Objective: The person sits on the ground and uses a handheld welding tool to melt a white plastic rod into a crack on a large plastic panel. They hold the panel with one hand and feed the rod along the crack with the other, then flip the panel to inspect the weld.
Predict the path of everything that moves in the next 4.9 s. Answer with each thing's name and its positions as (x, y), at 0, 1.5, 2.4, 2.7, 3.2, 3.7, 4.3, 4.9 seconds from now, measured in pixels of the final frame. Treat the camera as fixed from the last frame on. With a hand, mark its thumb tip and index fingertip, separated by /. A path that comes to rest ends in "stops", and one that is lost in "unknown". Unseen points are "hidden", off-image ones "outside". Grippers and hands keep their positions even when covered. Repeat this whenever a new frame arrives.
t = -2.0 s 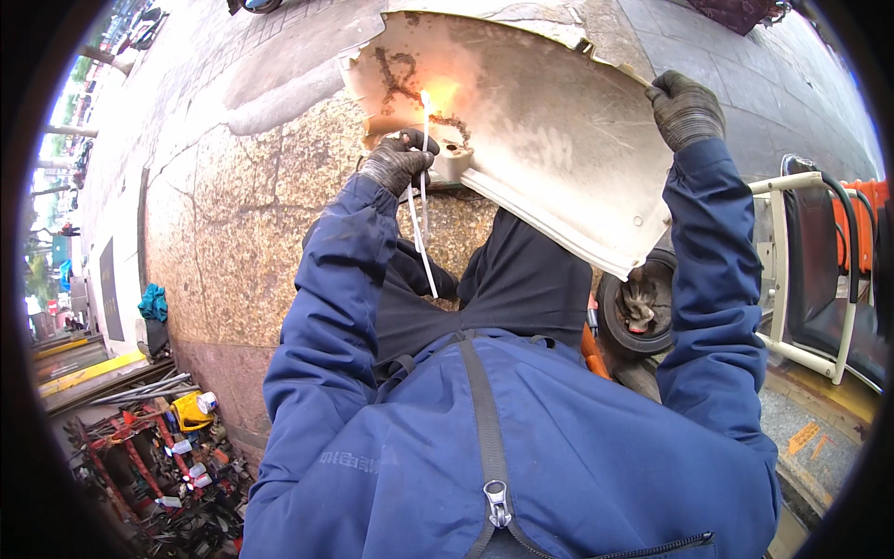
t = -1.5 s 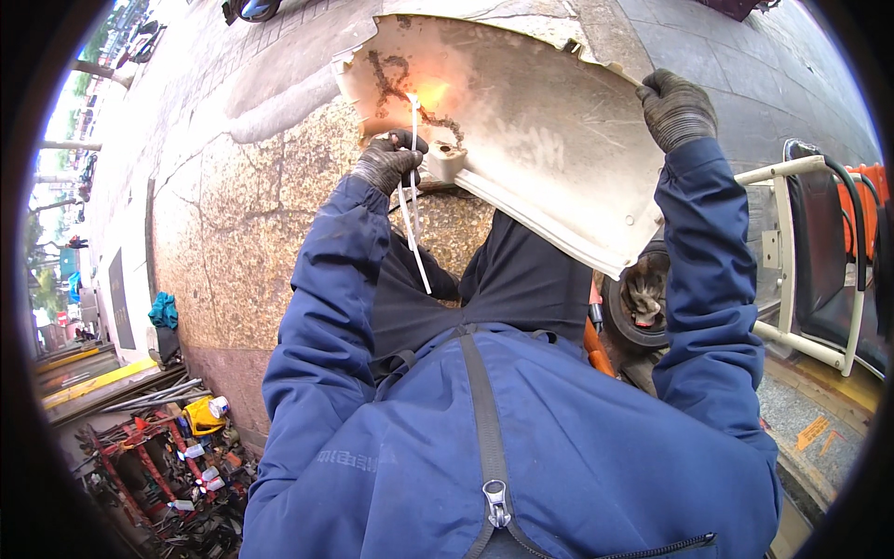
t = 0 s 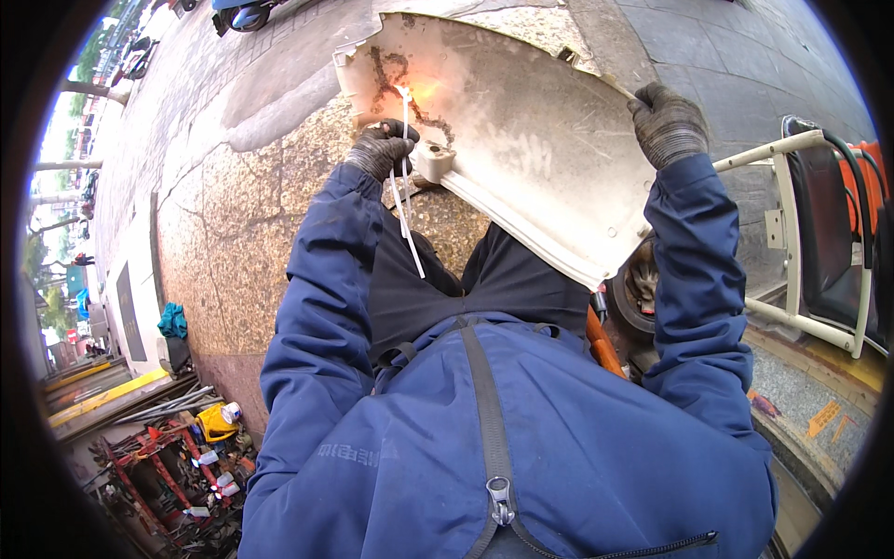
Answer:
white plastic welding rod: (404, 177) (398, 167) (397, 160) (395, 158) (392, 154) (388, 150) (384, 147) (383, 142)
green-handled metal tool: (619, 91) (629, 109) (632, 118) (632, 119) (634, 122) stops
left hand: (412, 144)/(413, 136) (408, 133)/(409, 128) (405, 124)/(404, 119) (401, 123)/(402, 117) (402, 116)/(398, 114) (393, 113)/(395, 109) (391, 110)/(392, 104) (393, 106)/(384, 101)
right hand: (633, 102)/(642, 99) (635, 119)/(646, 119) (639, 127)/(648, 125) (638, 131)/(648, 129) (638, 134)/(647, 132) stops

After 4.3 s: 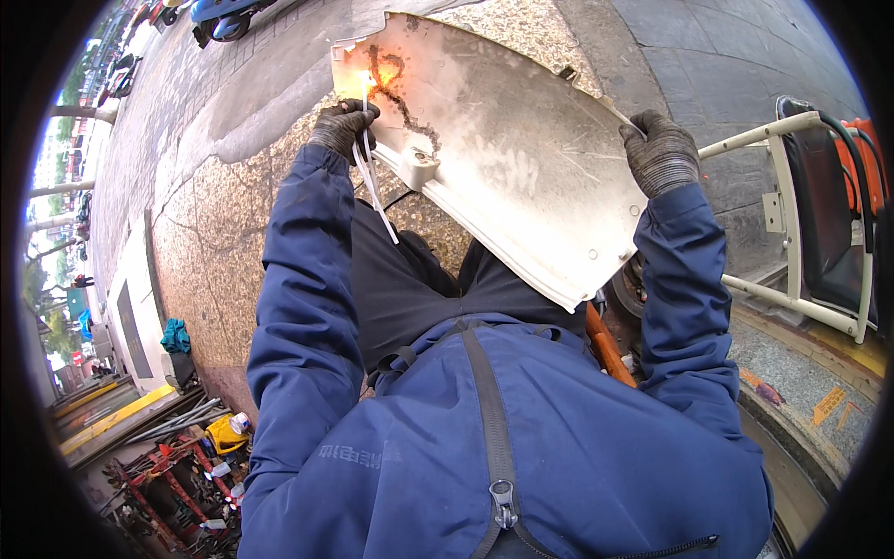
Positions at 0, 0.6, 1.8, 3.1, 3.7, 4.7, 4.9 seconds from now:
white plastic welding rod: (366, 154) (365, 149) (360, 144) (362, 132) (360, 129) (353, 126) (352, 125)
left hand: (370, 116)/(371, 109) (372, 111)/(363, 107) (367, 103)/(367, 100) (372, 90)/(369, 90) (371, 88)/(369, 87) (361, 85)/(361, 84) (360, 84)/(359, 82)
right hand: (627, 128)/(638, 127) (627, 130)/(636, 127) (626, 130)/(637, 128) (630, 131)/(640, 130) (630, 132)/(639, 129) (645, 120)/(646, 117) (645, 121)/(647, 117)

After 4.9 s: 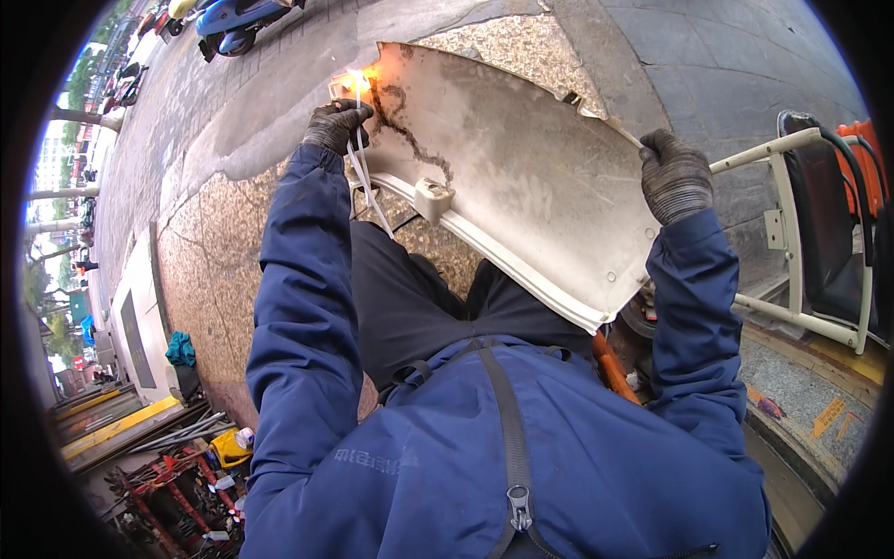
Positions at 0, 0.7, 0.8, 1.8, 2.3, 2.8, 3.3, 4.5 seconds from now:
large white plastic panel: (514, 175) (513, 175) (513, 175) (514, 174) (514, 174) (516, 175) (535, 174) (525, 184)
white plastic welding rod: (360, 152) (356, 145) (356, 145) (358, 143) (361, 147) (366, 152) (427, 150) (394, 179)
green-handled metal tool: (626, 134) (626, 134) (626, 135) (626, 136) (627, 137) (629, 141) hidden (637, 154)
left hand: (367, 112)/(366, 110) (367, 103)/(360, 102) (366, 101)/(362, 102) (368, 101)/(364, 100) (370, 105)/(368, 104) (374, 112)/(374, 111) (426, 123)/(422, 124) (402, 130)/(399, 133)

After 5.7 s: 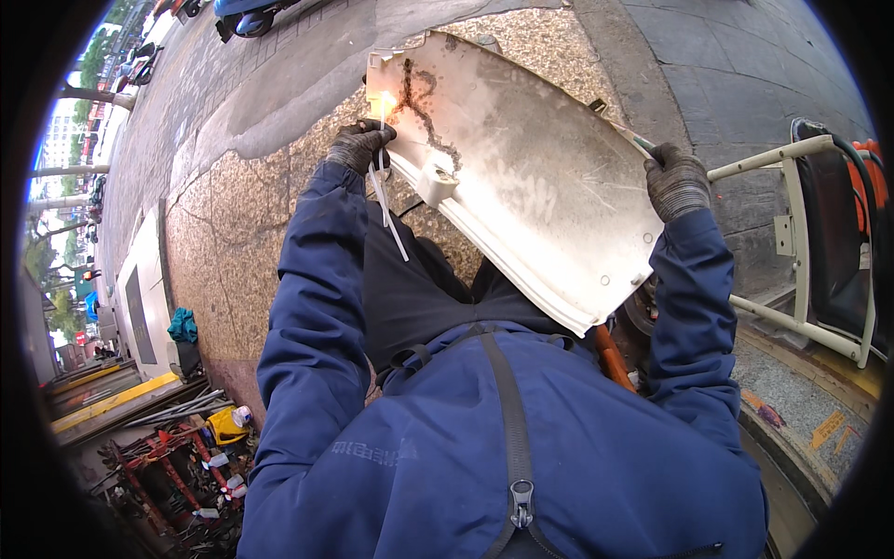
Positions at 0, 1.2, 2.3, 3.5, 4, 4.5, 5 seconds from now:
white plastic welding rod: (381, 173) (377, 175) (381, 161) (381, 148) (380, 140) (380, 133) (379, 128)
left hand: (390, 133)/(387, 131) (384, 136)/(383, 133) (392, 121)/(389, 120) (394, 108)/(392, 106) (395, 101)/(392, 99) (395, 92)/(391, 93) (395, 86)/(391, 86)

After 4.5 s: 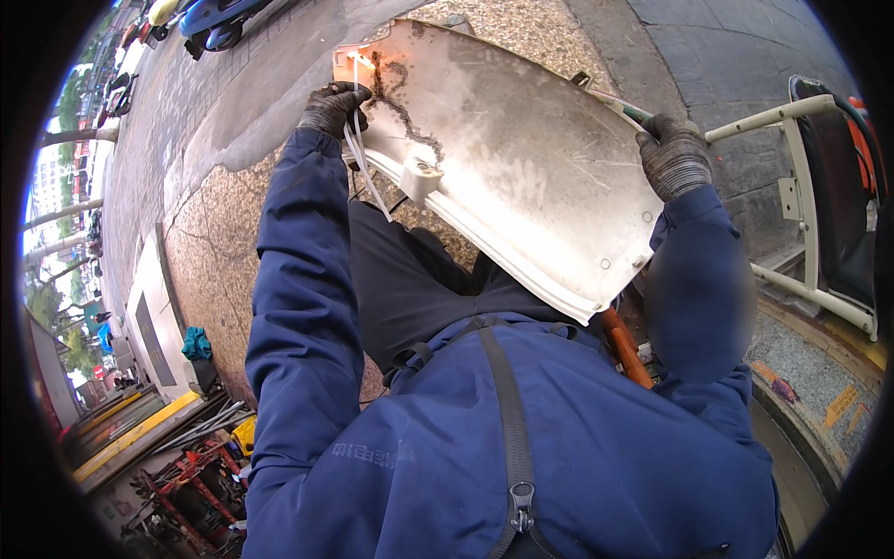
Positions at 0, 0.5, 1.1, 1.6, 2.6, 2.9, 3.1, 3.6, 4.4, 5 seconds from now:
white plastic welding rod: (356, 136) (354, 130) (355, 123) (362, 128) (378, 136) (379, 135) (379, 135) (381, 135) (383, 145) (381, 150)
left hand: (366, 91)/(363, 92) (365, 85)/(361, 85) (367, 79)/(362, 79) (374, 83)/(372, 82) (390, 90)/(391, 89) (391, 89)/(391, 89) (392, 89)/(392, 90) (395, 91)/(394, 90) (399, 100)/(394, 98) (395, 105)/(393, 103)

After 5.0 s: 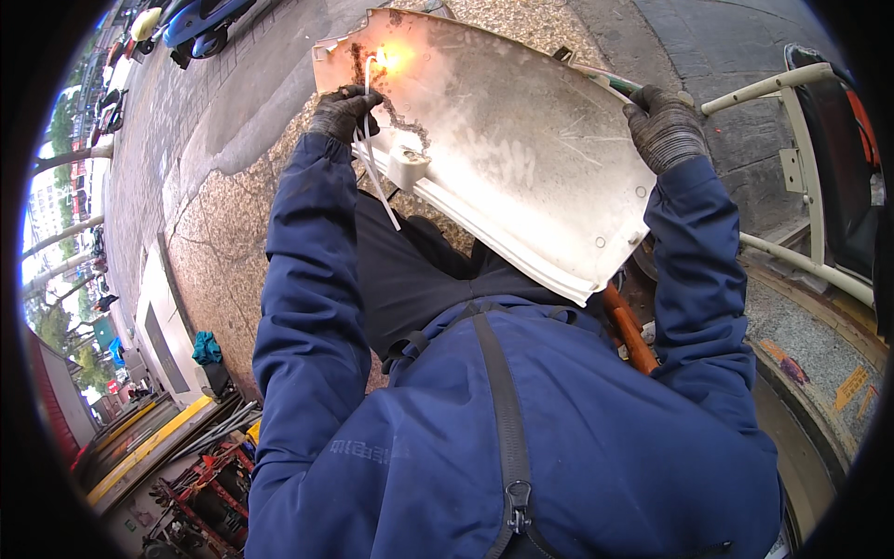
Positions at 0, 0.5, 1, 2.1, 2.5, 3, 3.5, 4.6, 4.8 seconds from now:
white plastic welding rod: (366, 143) (363, 150) (358, 158) (382, 179) (375, 171) (366, 176) (348, 173) (365, 169) (376, 197)
left hand: (377, 97)/(375, 95) (372, 108)/(367, 106) (364, 116)/(364, 117) (392, 139)/(390, 141) (384, 135)/(381, 141) (371, 137)/(379, 140) (348, 129)/(355, 130) (379, 121)/(376, 123) (391, 134)/(380, 132)

